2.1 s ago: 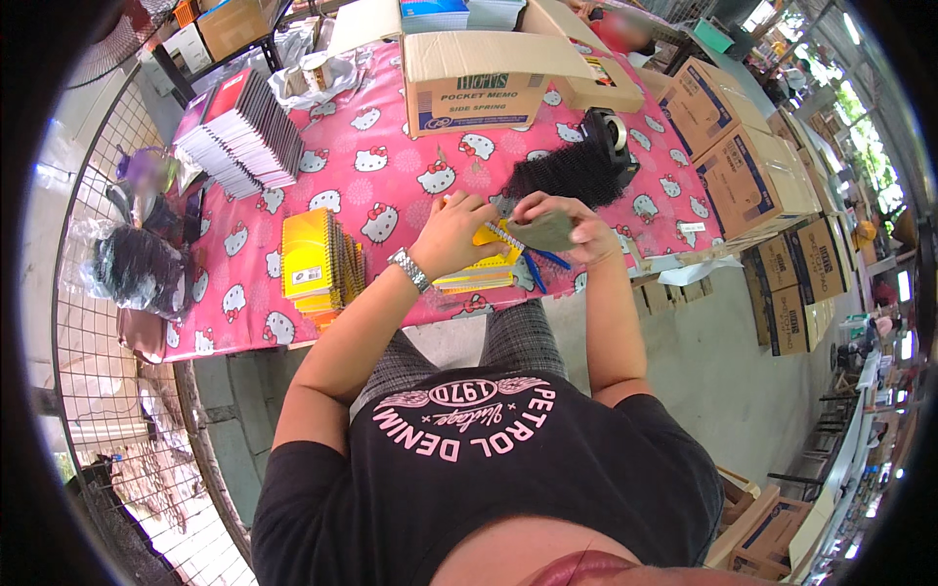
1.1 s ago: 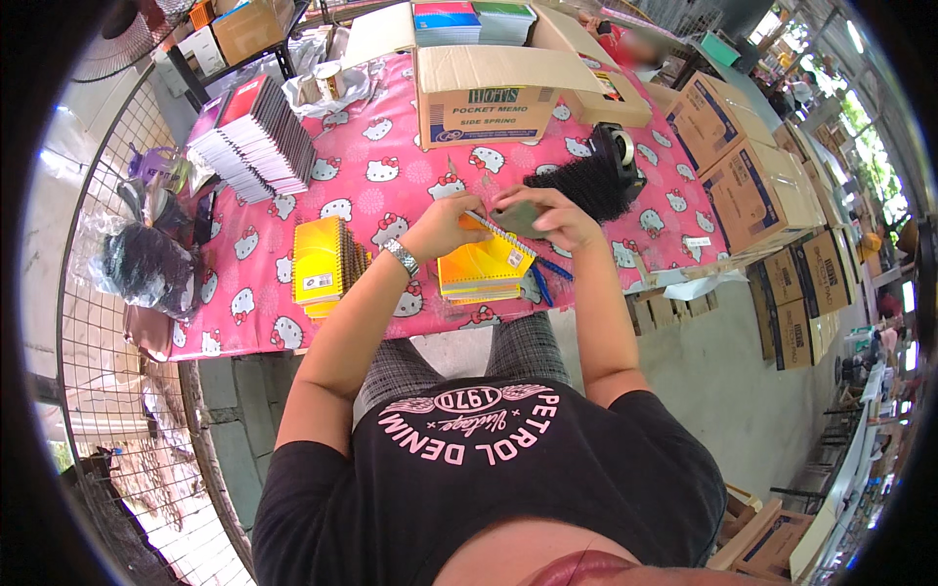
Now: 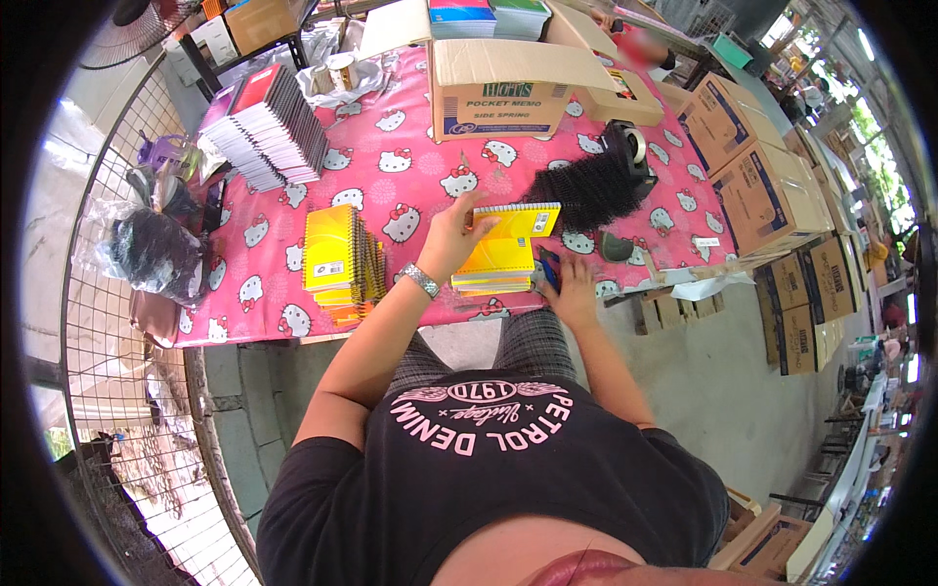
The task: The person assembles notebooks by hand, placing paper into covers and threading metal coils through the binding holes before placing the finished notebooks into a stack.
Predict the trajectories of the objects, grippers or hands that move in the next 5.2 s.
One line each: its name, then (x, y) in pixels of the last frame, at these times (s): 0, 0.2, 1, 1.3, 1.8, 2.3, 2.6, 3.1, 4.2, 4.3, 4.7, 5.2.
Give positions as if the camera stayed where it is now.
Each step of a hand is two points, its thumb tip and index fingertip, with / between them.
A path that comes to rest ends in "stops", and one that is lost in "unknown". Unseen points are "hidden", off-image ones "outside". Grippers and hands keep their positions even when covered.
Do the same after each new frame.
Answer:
green rubber pad: (616, 248) (616, 248) (616, 248) (616, 248) (616, 248) (616, 248) (616, 248) (616, 248) (616, 248) (616, 248) (616, 248) (586, 229)
blue-handled pliers: (548, 267) (568, 260) (516, 265) (559, 260) (569, 271) stops
yellow pocket notebook: (514, 221) (514, 221) (490, 201) (317, 243) (325, 241) stops
yellow pocket notebook: (495, 256) (495, 256) (495, 256) (495, 256) (495, 256) (502, 249) (500, 252) (502, 249) (504, 226) (505, 228) (497, 240) (496, 235)
black spiral coil: hidden hidden hidden hidden hidden (555, 228) (559, 244) (535, 284) (544, 231) (548, 228) (549, 236) (524, 250)
left hand: (490, 214)/(484, 207) (487, 219)/(481, 212) (439, 220)/(440, 206) (294, 261)/(287, 251) (439, 262)/(439, 238) (489, 275)/(495, 267) (490, 273)/(494, 265) (492, 264)/(497, 255) (517, 238)/(513, 227) (522, 241)/(522, 228) (525, 255)/(524, 243) (514, 256)/(508, 237)
right hand: (554, 274)/(576, 248) (557, 270)/(578, 251) (517, 267)/(515, 238) (559, 262)/(568, 241) (580, 186)/(581, 171) (558, 236)/(553, 221) (552, 253)/(544, 234) (533, 287)/(533, 261) (545, 247)/(536, 226) (548, 245)/(543, 223) (555, 238)/(559, 220) (581, 237)/(567, 215)

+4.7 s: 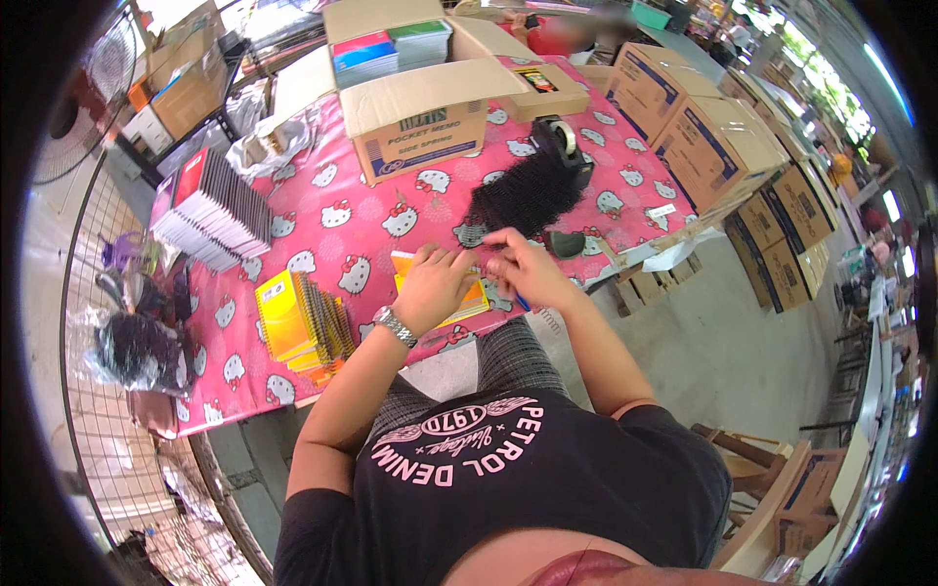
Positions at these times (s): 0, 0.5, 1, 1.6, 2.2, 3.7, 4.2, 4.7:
green rubber pad: (566, 243) (525, 237) (498, 260) (482, 247) (559, 244) stops
yellow pocket notebook: (440, 271) (439, 266) (453, 273) (461, 273) (461, 253) (284, 308) (304, 300) (294, 304)
black spiral coil: (494, 252) (472, 272) (479, 272) (466, 259) (458, 237) hidden hidden hidden
left hand: (473, 277)/(470, 265) (464, 280)/(455, 263) (475, 288)/(465, 264) (441, 266)/(435, 245) (431, 250)/(427, 248) (304, 268)/(299, 251) (438, 249)/(411, 241) (299, 306)/(287, 279)
right hand: (499, 253)/(500, 234) (525, 245)/(508, 226) (529, 269)/(493, 254) (499, 254)/(466, 242) (549, 256)/(570, 232) (524, 299)/(531, 264) (486, 307)/(477, 258) (489, 306)/(481, 265)

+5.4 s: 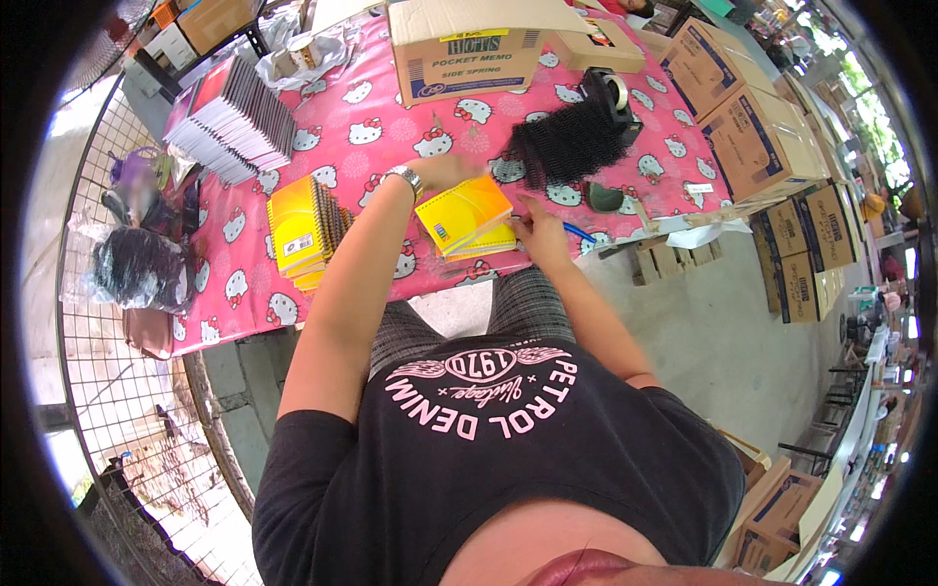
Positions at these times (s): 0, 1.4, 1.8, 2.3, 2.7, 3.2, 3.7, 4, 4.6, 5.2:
green rubber pad: (604, 196) (604, 196) (604, 196) (604, 196) (604, 196) (604, 196) (557, 199) (526, 202) (508, 188) (604, 201)
yellow pocket notebook: (463, 211) (477, 220) (460, 202) (468, 199) (476, 198) (470, 209) (479, 209) (490, 212) (490, 217) (498, 191)
black spiral coil: hidden hidden (572, 151) (541, 203) (548, 213) (558, 250) (548, 235) (525, 221) (501, 201) (501, 174)
left hand: (490, 176)/(480, 173) (474, 247)/(478, 234) (476, 208)/(477, 193) (484, 209)/(483, 194) (500, 211)/(495, 198) (505, 228)/(504, 214) (501, 228)/(490, 207) (503, 227)/(493, 199) (478, 211)/(472, 184) (467, 187)/(461, 181)
right hand: (514, 226)/(522, 199) (572, 149)/(579, 142) (578, 148)/(569, 134) (533, 209)/(526, 194) (537, 221)/(530, 203) (540, 206)/(543, 187) (561, 206)/(537, 184) (548, 220)/(521, 201) (541, 204)/(510, 184) (585, 213)/(609, 199)

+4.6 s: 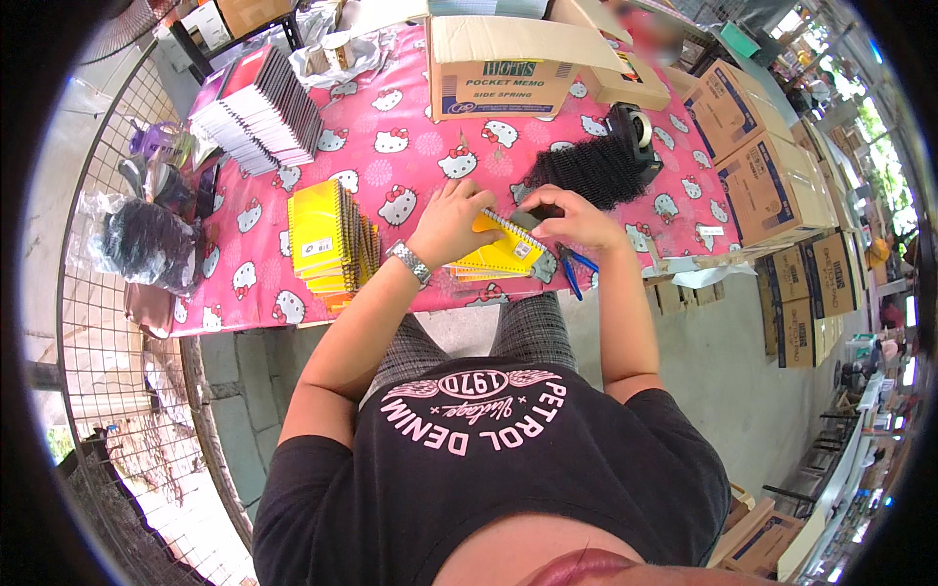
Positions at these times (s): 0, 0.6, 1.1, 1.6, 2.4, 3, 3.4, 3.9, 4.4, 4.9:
green rubber pad: (526, 220) (614, 235) (623, 237) stops
blue-handled pliers: (570, 264) (570, 264) (569, 256) (488, 248) (567, 267) stops
yellow pocket notebook: (503, 245) (512, 219) (504, 219) (508, 213) (312, 226) stops
yellow pocket notebook: hidden (490, 253) (490, 253) (490, 253) (490, 253) (482, 245) (482, 222) (480, 229) stops
black spiral coil: (516, 230) (517, 203) (505, 203) (507, 201) hidden hidden hidden hidden hidden hidden
black spiral coil: hidden hidden hidden hidden hidden hidden (570, 182) (543, 225) (551, 239) (542, 245)
left hand: (492, 238)/(489, 210) (483, 213)/(477, 206) (483, 215)/(472, 202) (476, 225)/(473, 215) (299, 256)/(282, 241) (492, 283)/(499, 264) (497, 238)/(503, 223) (524, 239)/(511, 229) (527, 242)/(517, 231) (520, 249)/(524, 231)
right hand: (556, 238)/(527, 215) (594, 245)/(618, 233) (554, 261)/(572, 237) (492, 263)/(502, 226) (568, 207)/(580, 198) (571, 184)/(574, 173) (569, 181)/(574, 171) (543, 228)/(534, 212) (543, 242)/(541, 226) (543, 254)/(543, 225)

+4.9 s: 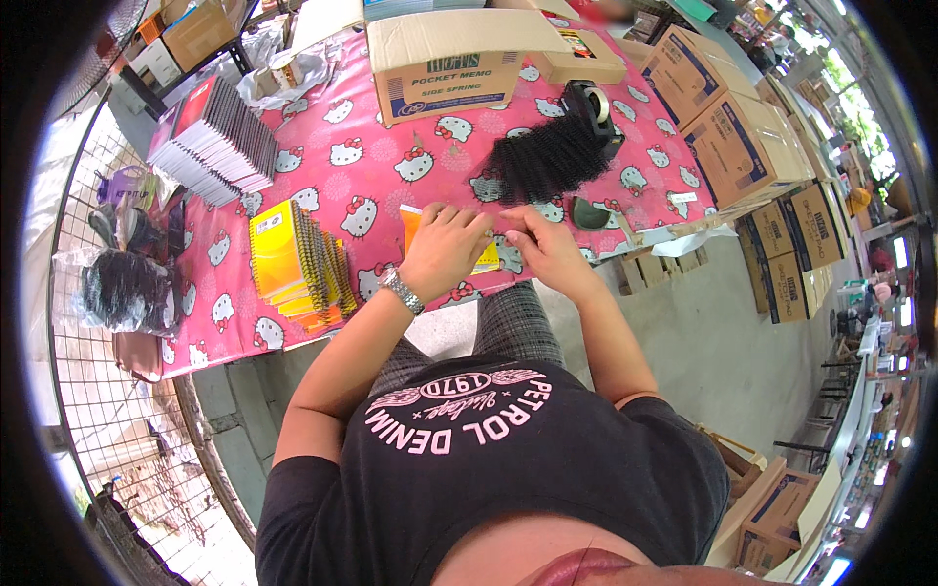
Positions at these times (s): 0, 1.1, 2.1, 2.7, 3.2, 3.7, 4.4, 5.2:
green rubber pad: (589, 214) (524, 221) (573, 211) (581, 212) stops
blue-handled pliers: (529, 255) (529, 255) (529, 255) (445, 248) (484, 245) (522, 255) stops
yellow pocket notebook: (446, 227) (464, 235) (467, 216) (466, 203) (426, 192) (287, 246) stops
yellow pocket notebook: hidden hidden (438, 252) (438, 252) (438, 252) (438, 252) (448, 241) (445, 222)
black spiral coil: (506, 234) (494, 239) (469, 203) (464, 194) (432, 188) hidden hidden hidden
black spiral coil: hidden hidden hidden hidden hidden hidden (531, 168) (502, 223)
left hand: (485, 241)/(486, 222) (483, 250)/(471, 220) (447, 213)/(439, 202) (435, 223)/(435, 207) (394, 212)/(396, 193) (295, 205)/(293, 190) (455, 268)/(462, 260) (466, 233)/(469, 221)
right hand: (507, 243)/(504, 214) (519, 233)/(497, 214) (561, 224)/(586, 202) (464, 266)/(470, 224) (492, 248)/(490, 227) (528, 168)/(539, 162) (527, 167)/(535, 153) (505, 229)/(496, 214)

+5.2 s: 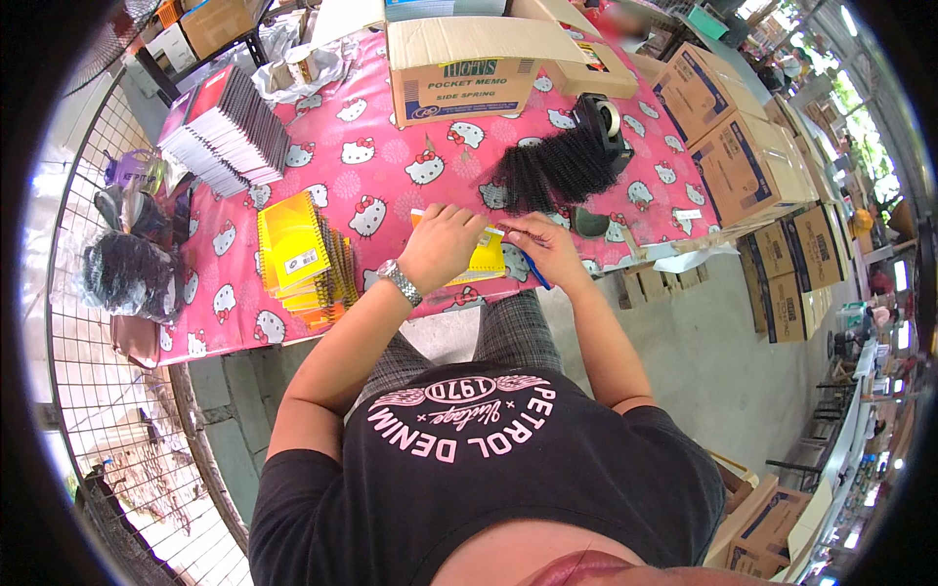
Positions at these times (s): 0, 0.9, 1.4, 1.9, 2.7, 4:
green rubber pad: (589, 223) (589, 223) (552, 200) (533, 235) (581, 220) (598, 227)
blue-handled pliers: (535, 271) (535, 271) (535, 271) (535, 271) (535, 271) (527, 252)
yellow pocket notebook: (457, 226) (457, 234) (455, 236) (475, 241) (478, 233) (291, 220)
black spiral coil: (510, 230) (515, 243) (495, 249) (499, 243) (483, 218) (267, 219)
left hand: (474, 239)/(478, 226) (494, 248)/(497, 233) (482, 246)/(475, 227) (485, 258)/(480, 230) (460, 226)/(454, 209) (273, 250)/(262, 241)
right hand: (512, 236)/(504, 221) (515, 242)/(518, 224) (558, 223)/(553, 203) (532, 246)/(505, 228) (567, 228)/(587, 206) (526, 258)/(532, 232)

